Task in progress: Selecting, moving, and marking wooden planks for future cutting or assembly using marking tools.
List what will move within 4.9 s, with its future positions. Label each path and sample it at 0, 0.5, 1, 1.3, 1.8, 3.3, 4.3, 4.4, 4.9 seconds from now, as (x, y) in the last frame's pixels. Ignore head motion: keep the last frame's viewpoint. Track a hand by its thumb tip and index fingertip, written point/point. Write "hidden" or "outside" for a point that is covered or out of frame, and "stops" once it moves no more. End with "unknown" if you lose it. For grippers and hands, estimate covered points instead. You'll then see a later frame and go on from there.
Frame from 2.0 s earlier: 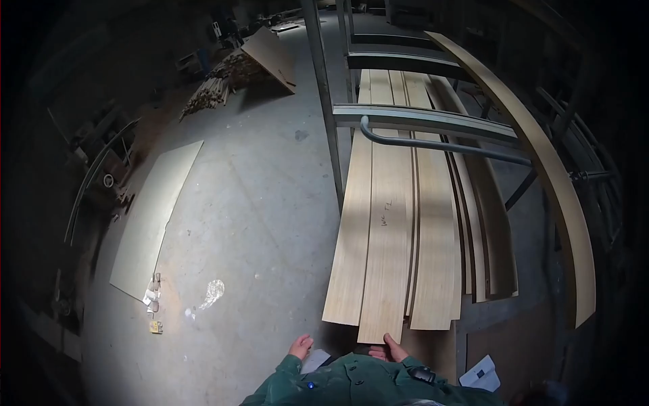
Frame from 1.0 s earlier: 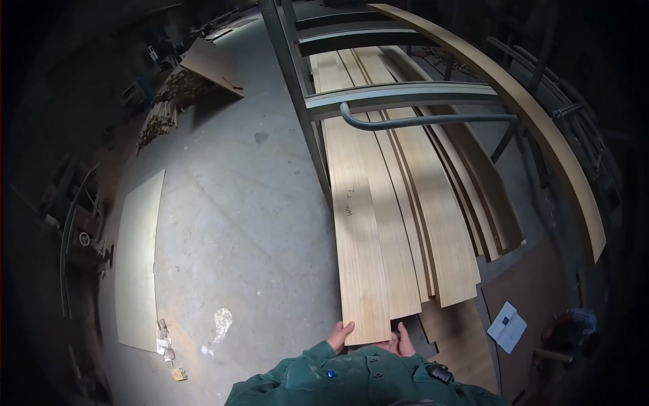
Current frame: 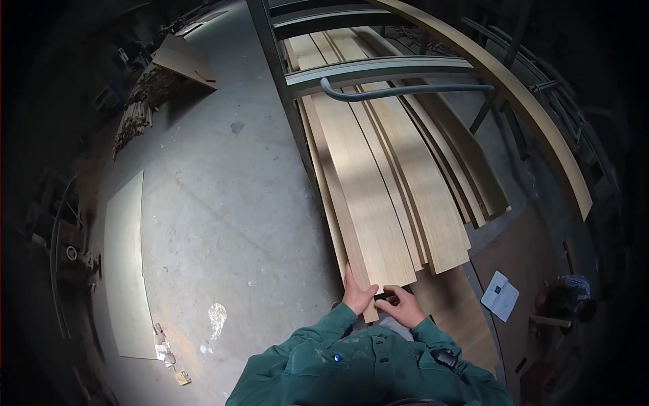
long wooden plank with handwritten label: (331, 178) (331, 190) (332, 194) (329, 181) (330, 168) (333, 172) stops
long light wooden plank: (418, 162) (421, 169) (405, 185) (385, 172) (373, 172) (378, 181) stops
long oak-veneered plank: hidden hidden (447, 180) (447, 180) (447, 180) (447, 180) (433, 167) (435, 164) (463, 179)
left hand: (376, 286)/(347, 262) (367, 287)/(343, 261) (365, 288)/(342, 262) (370, 284)/(342, 261) (378, 285)/(347, 265) (390, 294)/(384, 267) (421, 256)/(396, 244) (422, 255)/(396, 243) (430, 300)/(417, 282)
right hand: (378, 305)/(387, 288) (451, 255)/(446, 256) (421, 271)/(423, 269) (400, 276)/(411, 272) (389, 292)/(404, 276) (438, 252)/(448, 242) (427, 254)/(441, 241) (427, 254)/(440, 241) (439, 290)/(452, 278)

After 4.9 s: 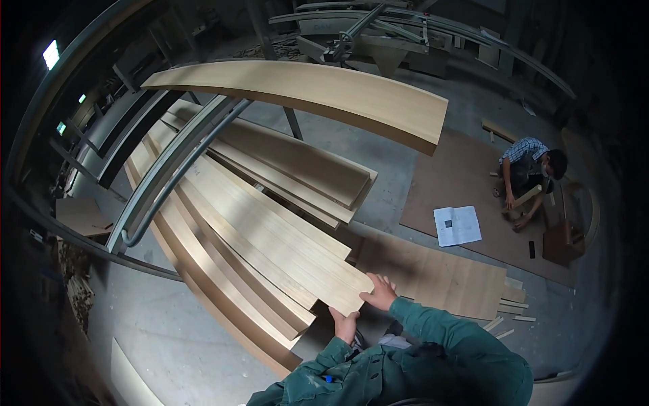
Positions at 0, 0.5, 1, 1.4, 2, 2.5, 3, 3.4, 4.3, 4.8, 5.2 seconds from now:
long oak-veneered plank: (259, 225) (290, 247) (311, 261) (382, 293) (445, 341) (523, 322) (580, 252) (575, 129) (520, 83) (494, 59) (473, 41)
left hand: (357, 311)/(337, 302) (332, 301)/(334, 303) (344, 299)/(354, 300) (352, 315)/(366, 322) (331, 276)/(345, 276) (389, 274)/(400, 275) (415, 243)/(430, 241) (433, 197)/(446, 189) (434, 153)/(440, 143) (439, 118)/(445, 109) (432, 95)/(435, 86)
right hand: (361, 296)/(369, 274) (349, 284)/(361, 278) (450, 333)/(460, 333) (400, 321)/(408, 312) (453, 365)/(468, 354) (517, 354)/(527, 342) (562, 296)/(569, 284) (577, 214)/(581, 202) (532, 117)/(531, 111) (498, 83)/(492, 77) (475, 59)/(470, 52)

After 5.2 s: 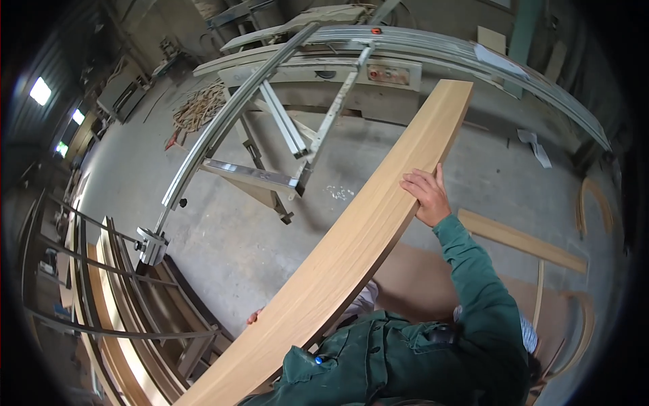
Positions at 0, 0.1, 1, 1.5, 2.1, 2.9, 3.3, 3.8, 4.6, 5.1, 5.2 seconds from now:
long oak-veneered plank: (340, 259) (338, 240) (335, 89) (324, 70) (298, 105) (293, 132) (316, 69) (328, 55) (346, 44) (350, 29) (350, 29)
left hand: (254, 336)/(254, 331) (253, 324)/(253, 318) (285, 186)/(277, 167) (294, 129)/(294, 116) (321, 129)/(327, 128) (318, 158)/(303, 164) (321, 140)/(315, 149) (324, 96)/(312, 88) (360, 69)/(350, 58) (383, 42)/(375, 34) (381, 43)/(375, 36)
right hand: (414, 196)/(402, 185) (411, 180)/(398, 167) (383, 72)/(376, 58) (345, 73)/(343, 78) (337, 69)/(336, 75) (336, 72)/(334, 80) (333, 83)/(332, 93) (366, 92)/(366, 101) (441, 137)/(443, 141) (419, 45)/(419, 45) (416, 46)/(416, 45)

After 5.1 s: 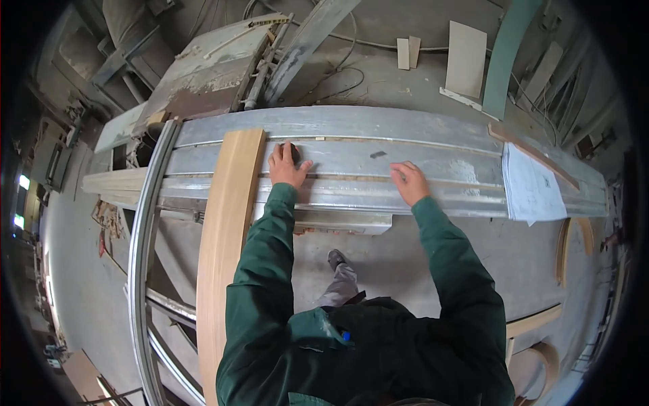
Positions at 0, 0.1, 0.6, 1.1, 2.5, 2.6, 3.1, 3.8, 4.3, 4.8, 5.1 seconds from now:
long oak-veneered plank: (221, 264) (221, 264) (221, 264) (218, 274) (211, 252) (212, 252) (216, 248) (204, 371) outside outside outside
orange and black tape measure: (292, 153) (293, 153) (369, 143) (362, 148) stops
small metal blade: (378, 154) (378, 154) (390, 158) (395, 152) (260, 152) (260, 158) (259, 153) (261, 196) (251, 253) (236, 291) (231, 333)
left hand: (309, 161)/(288, 140) (304, 159)/(290, 141) (379, 163)/(381, 141) (263, 204)/(247, 187) (227, 249)/(205, 242) (227, 248)/(205, 241) (225, 242)/(206, 237) (240, 265)/(218, 254) (239, 379)/(218, 374) (231, 385)/(212, 383) (241, 387)/(221, 383)
right hand: (393, 174)/(391, 167) (385, 164)/(384, 157) (398, 162)/(401, 158) (400, 165)/(402, 162) (271, 153)/(270, 151) (270, 156)/(268, 153) (269, 155)/(268, 154) (269, 190)/(267, 188) (259, 245)/(256, 240) (242, 285)/(239, 279) (234, 327)/(230, 320)

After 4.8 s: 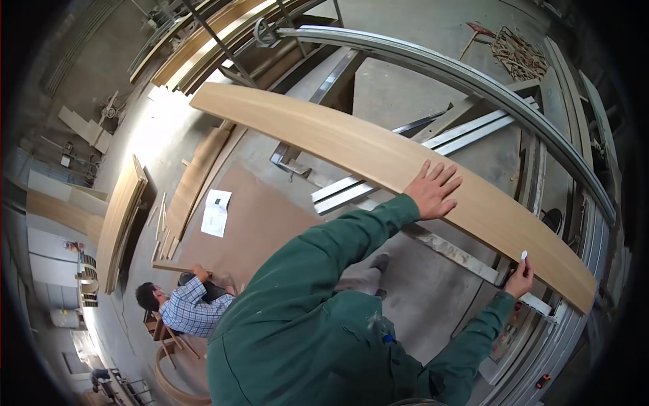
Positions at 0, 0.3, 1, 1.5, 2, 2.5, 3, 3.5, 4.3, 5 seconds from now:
long oak-veneered plank: (406, 167) (403, 159) (356, 132) (338, 156) (331, 164) (325, 161) (322, 165) (315, 160) (335, 168) (367, 196)
small metal blade: (524, 255) (500, 232) (444, 195) (394, 194) (380, 202) (318, 165) (291, 159) (237, 124) (259, 112) (373, 135)
left hand: (454, 204)/(459, 178) (446, 214)/(453, 188) (295, 161)/(296, 135) (255, 130)/(260, 111) (239, 116)/(249, 98) (233, 113)/(243, 95) (230, 112)/(241, 94) (225, 89)/(232, 92) (229, 93)/(236, 94) (305, 96)/(315, 98)
right hand: (524, 260)/(526, 256) (501, 238)/(505, 234) (444, 200)/(449, 195) (390, 197)/(399, 196) (372, 203)/(383, 204) (314, 168)/(323, 168) (288, 158)/(296, 158) (233, 127)/(238, 126) (257, 115)/(258, 116) (369, 139)/(372, 142)

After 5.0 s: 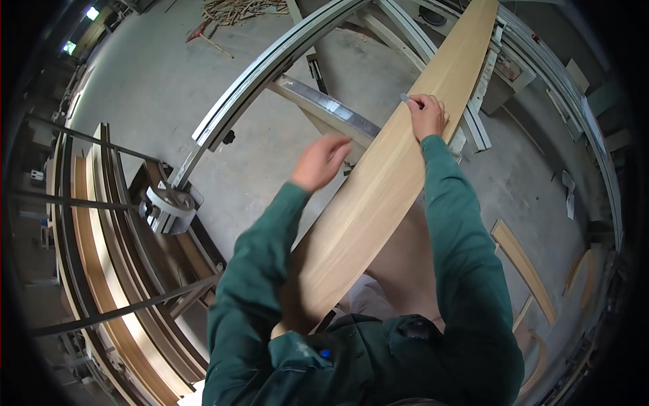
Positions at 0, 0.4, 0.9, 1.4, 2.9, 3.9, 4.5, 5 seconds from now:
small metal blade: (405, 97) (403, 103) (407, 102) (383, 132) (325, 212) (260, 308) (254, 316) (255, 312)
left hand: (347, 152)/(347, 144) (400, 100)/(397, 98) (406, 97)/(403, 99) (382, 127)/(379, 128) (320, 209)/(318, 208) (258, 303)/(259, 300) (252, 310)/(253, 308) (247, 317)/(249, 311)
right hand: (409, 102)/(411, 101) (408, 107)/(409, 107) (410, 104)/(412, 105) (386, 134)/(389, 134) (326, 218)/(330, 216) (260, 313)/(260, 312) (255, 319)/(256, 317) (262, 318)/(263, 316)

